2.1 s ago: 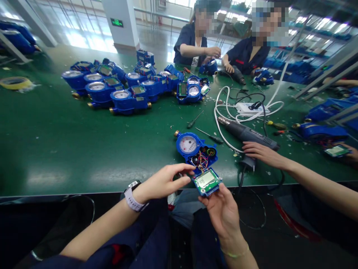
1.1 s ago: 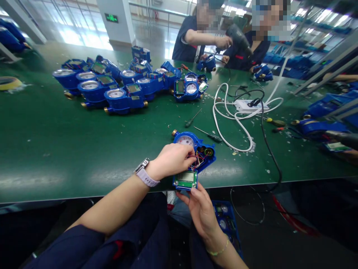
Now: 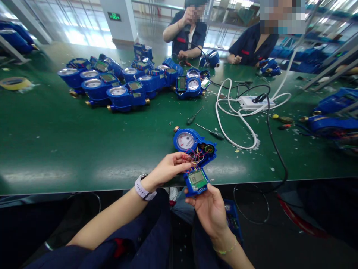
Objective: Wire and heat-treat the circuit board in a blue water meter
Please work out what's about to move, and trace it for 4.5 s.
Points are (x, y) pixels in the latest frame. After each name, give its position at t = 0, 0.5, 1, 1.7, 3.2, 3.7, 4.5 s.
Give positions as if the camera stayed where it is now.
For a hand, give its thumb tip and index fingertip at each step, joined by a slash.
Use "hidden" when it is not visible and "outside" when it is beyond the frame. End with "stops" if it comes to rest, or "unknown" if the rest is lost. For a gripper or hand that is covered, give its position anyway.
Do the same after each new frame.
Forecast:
green LCD circuit board in blue holder: (197, 181) (182, 172) (182, 172) (182, 172) (180, 170) (176, 170) (182, 173)
thin red and black wires: (191, 158) (185, 151) (185, 153) (189, 151) (183, 148) (186, 151) (188, 156)
left hand: (195, 165)/(191, 162) (185, 153)/(186, 147) (184, 155)/(186, 150) (188, 153)/(189, 154) (183, 148)/(185, 147) (181, 151)/(185, 150) (185, 156)/(185, 158)
right hand: (205, 183)/(195, 178) (200, 171)/(198, 166) (197, 155)/(190, 156) (197, 154)/(190, 152) (185, 171)/(191, 164) (184, 173)/(188, 170) (193, 161)/(192, 165)

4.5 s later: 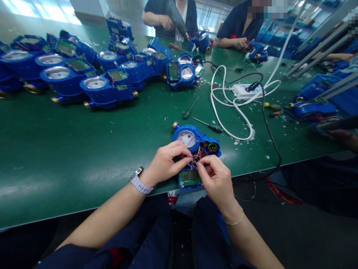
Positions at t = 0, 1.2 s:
right hand: (199, 163)/(199, 167) (203, 171)/(198, 165)

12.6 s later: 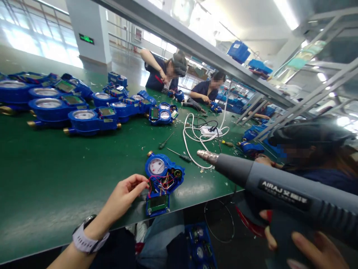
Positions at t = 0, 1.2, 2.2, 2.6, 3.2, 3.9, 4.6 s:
dark gray heat gun: (285, 196) (234, 161) stops
thin red and black wires: (152, 185) (164, 178) (166, 177) (165, 179) (163, 176) (163, 178) (160, 178)
left hand: (148, 183)/(148, 184) (165, 176)/(162, 181) (164, 173)/(163, 179) (164, 178)/(162, 182) (162, 174)/(160, 181) (162, 175)/(159, 182) (159, 175)/(156, 180)
right hand: (287, 225)/(280, 208) (207, 172)/(209, 165) (174, 182)/(173, 179) (168, 177)/(166, 181) (167, 175)/(164, 179) (169, 180)/(165, 175) (179, 175)/(177, 179)

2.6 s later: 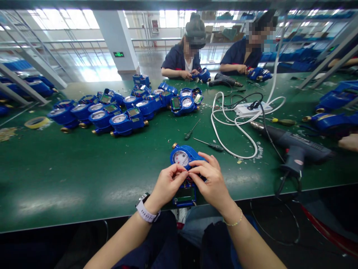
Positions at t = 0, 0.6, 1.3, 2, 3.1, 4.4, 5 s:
left hand: (188, 172)/(187, 176) (184, 168)/(184, 175) (184, 169)/(183, 175) (182, 168)/(181, 173) (190, 170)/(190, 170) (189, 168)/(190, 170) (184, 162)/(188, 169)
right hand: (192, 171)/(189, 175) (190, 169)/(187, 172) (192, 174)/(187, 169) (203, 169)/(202, 173) (194, 168)/(193, 167) (192, 167)/(193, 169) (212, 170)/(209, 172)

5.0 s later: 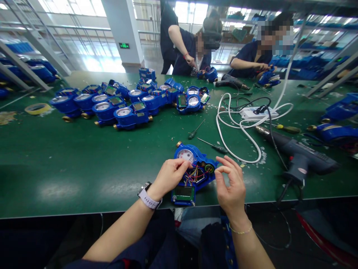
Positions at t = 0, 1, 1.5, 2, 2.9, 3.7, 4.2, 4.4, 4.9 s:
thin red and black wires: (191, 168) (193, 169) (191, 171) (188, 175) (179, 176) stops
left hand: (189, 162)/(192, 169) (189, 169)/(188, 171) (190, 171)/(189, 173) (187, 174)/(186, 174) (177, 178)/(176, 182) (177, 179)/(176, 181) (176, 177)/(175, 177) (174, 176)/(174, 174) (174, 193)/(174, 178)
right hand: (219, 172)/(215, 174) (202, 168)/(199, 169) (198, 169)/(195, 171) (205, 186)/(210, 170) (205, 196)/(210, 183) (206, 196)/(209, 184) (205, 197)/(208, 185) (200, 201)/(202, 190) (188, 207)/(192, 188)

